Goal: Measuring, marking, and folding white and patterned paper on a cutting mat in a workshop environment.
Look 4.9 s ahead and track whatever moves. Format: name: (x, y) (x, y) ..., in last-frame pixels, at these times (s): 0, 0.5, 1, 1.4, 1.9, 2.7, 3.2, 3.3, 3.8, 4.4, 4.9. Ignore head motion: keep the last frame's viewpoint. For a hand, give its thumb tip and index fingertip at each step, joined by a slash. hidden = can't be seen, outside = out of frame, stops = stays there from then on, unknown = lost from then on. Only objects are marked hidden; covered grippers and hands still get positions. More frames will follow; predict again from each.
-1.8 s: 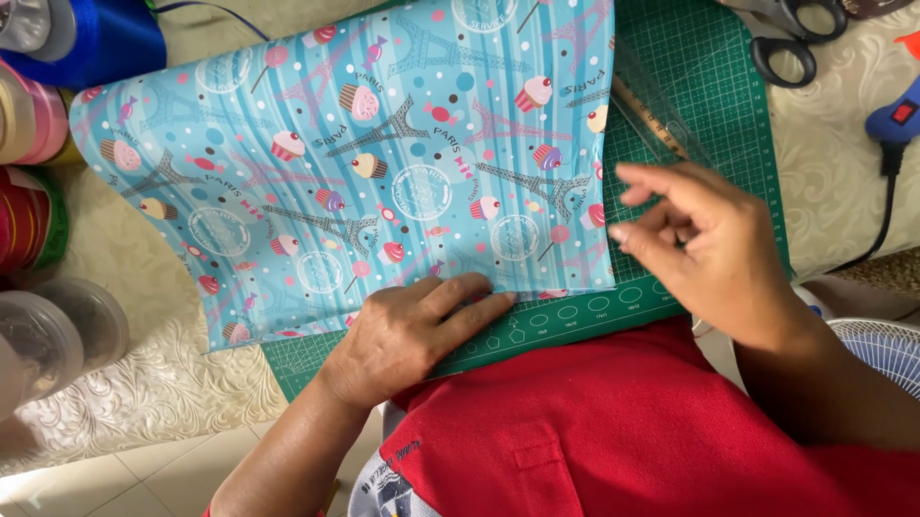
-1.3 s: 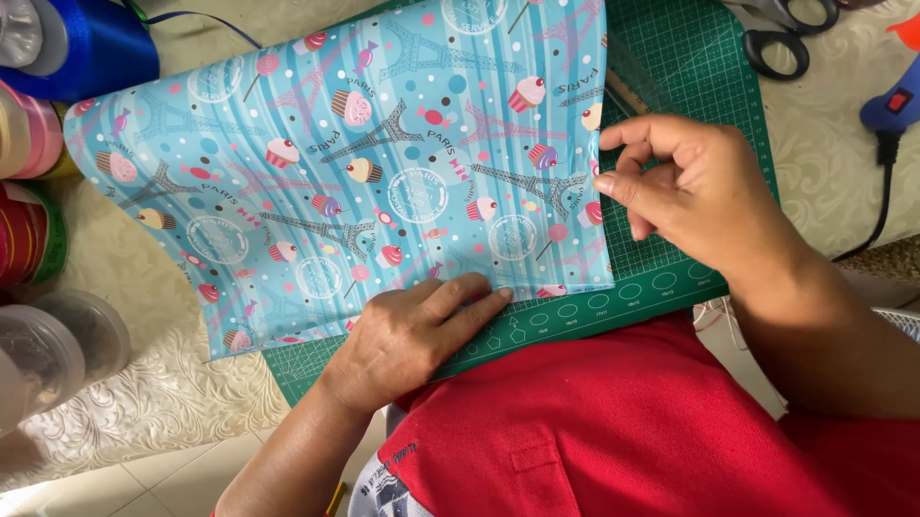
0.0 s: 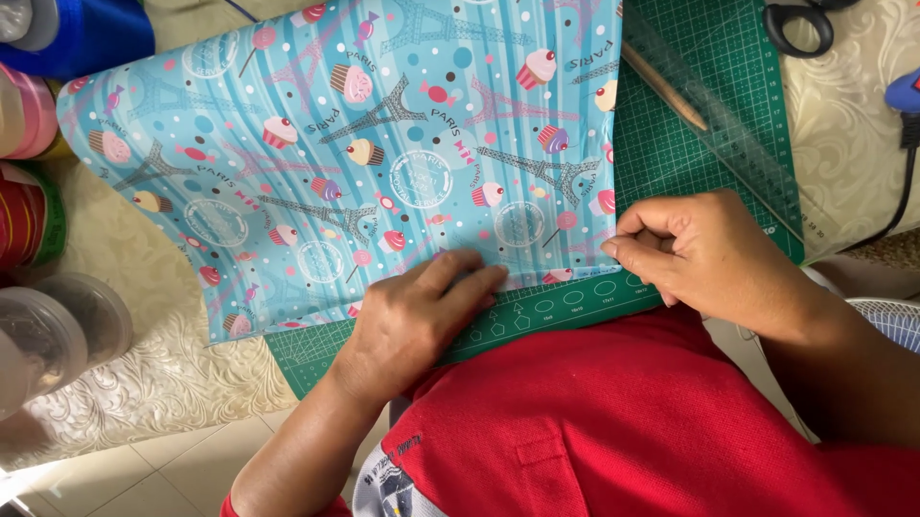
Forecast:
left hand: (481, 290)/(499, 270) (476, 296)/(474, 264) (472, 294)/(452, 274) (471, 293)/(444, 289) (448, 277)/(449, 285) (450, 281)/(445, 287) (403, 293)/(430, 248) (402, 292)/(426, 254) (351, 321)/(338, 315) (280, 332)/(256, 338) (254, 324)/(244, 325)
right hand: (608, 250)/(623, 270) (612, 249)/(625, 271) (612, 249)/(622, 268) (608, 258)/(626, 272) (610, 254)/(601, 248) (505, 305)/(486, 296) (464, 315)/(435, 296) (457, 317)/(429, 296) (460, 315)/(437, 294) (463, 306)/(420, 297) (459, 309)/(419, 298)

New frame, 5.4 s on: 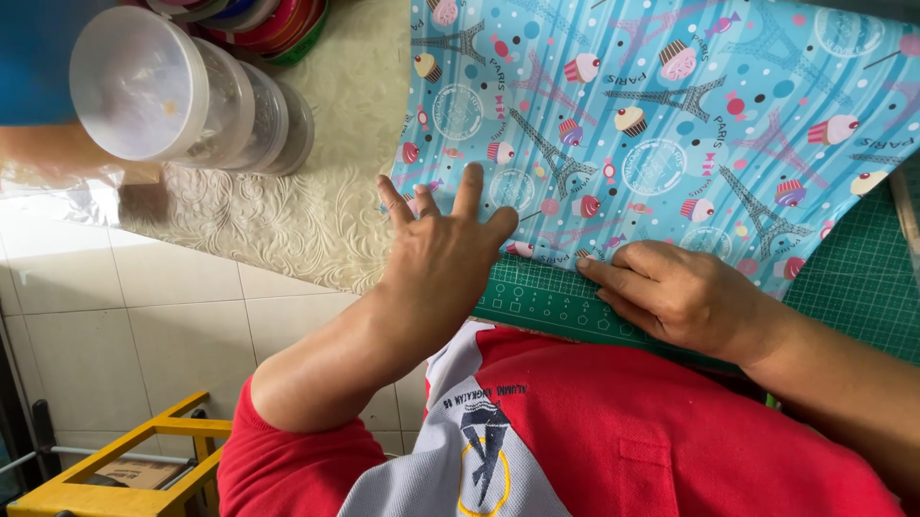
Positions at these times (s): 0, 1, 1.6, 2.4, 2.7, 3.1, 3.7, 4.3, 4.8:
blue Paris-patterned wrapping paper: (641, 129) (643, 127) (642, 128) (642, 126) (642, 127) (644, 124) (621, 146) (618, 137) (618, 137)
left hand: (478, 237)/(496, 225) (434, 209)/(414, 211) (479, 246)/(498, 225) (511, 298)/(447, 202) (567, 357)/(557, 251) (589, 350)/(598, 260) (583, 350)/(590, 263) stops
right hand: (604, 288)/(583, 261) (596, 299)/(568, 266) (591, 317)/(564, 266) (590, 317)/(563, 265) (591, 316)/(567, 266) (612, 254)/(588, 227) (585, 193)/(572, 95) (595, 99)/outside (616, 70)/outside

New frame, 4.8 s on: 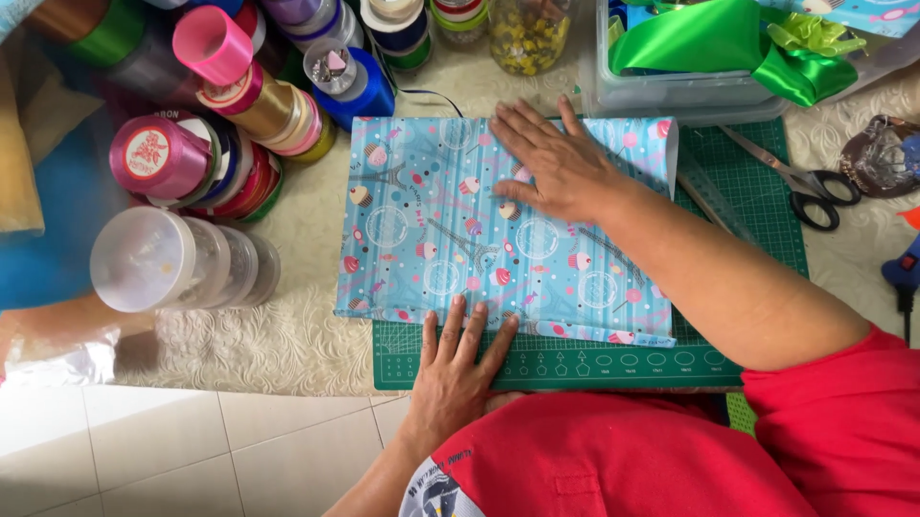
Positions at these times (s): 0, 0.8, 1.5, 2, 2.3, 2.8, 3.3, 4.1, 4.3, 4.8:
blue Paris-patterned wrapping paper: (507, 225) (510, 228) (521, 256) (521, 257) (517, 257) (525, 261) (527, 259) stops
left hand: (533, 401)/(513, 320) (527, 369)/(518, 324) (535, 363)/(531, 293) (542, 372)/(530, 231) (540, 372)/(528, 230) (537, 371)/(531, 230) (531, 374)/(529, 228) (538, 372)/(529, 228) stops
right hand: (492, 183)/(493, 114) (528, 146)/(508, 127) (523, 185)/(519, 166) (566, 222)/(571, 158) (586, 222)/(615, 154) (494, 179)/(462, 150) (412, 178)/(386, 156) (447, 183)/(438, 152) (545, 185)/(546, 150) (559, 226)/(550, 173)

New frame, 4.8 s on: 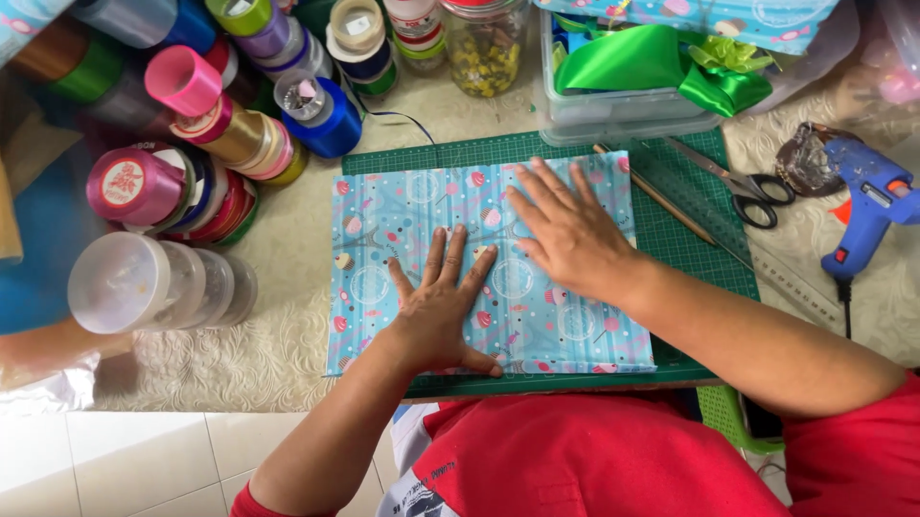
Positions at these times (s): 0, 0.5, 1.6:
left hand: (506, 375)/(491, 248) (505, 375)/(490, 247) (526, 374)/(528, 373)
right hand: (521, 238)/(510, 189) (548, 221)/(569, 164) (614, 377)/(604, 348)

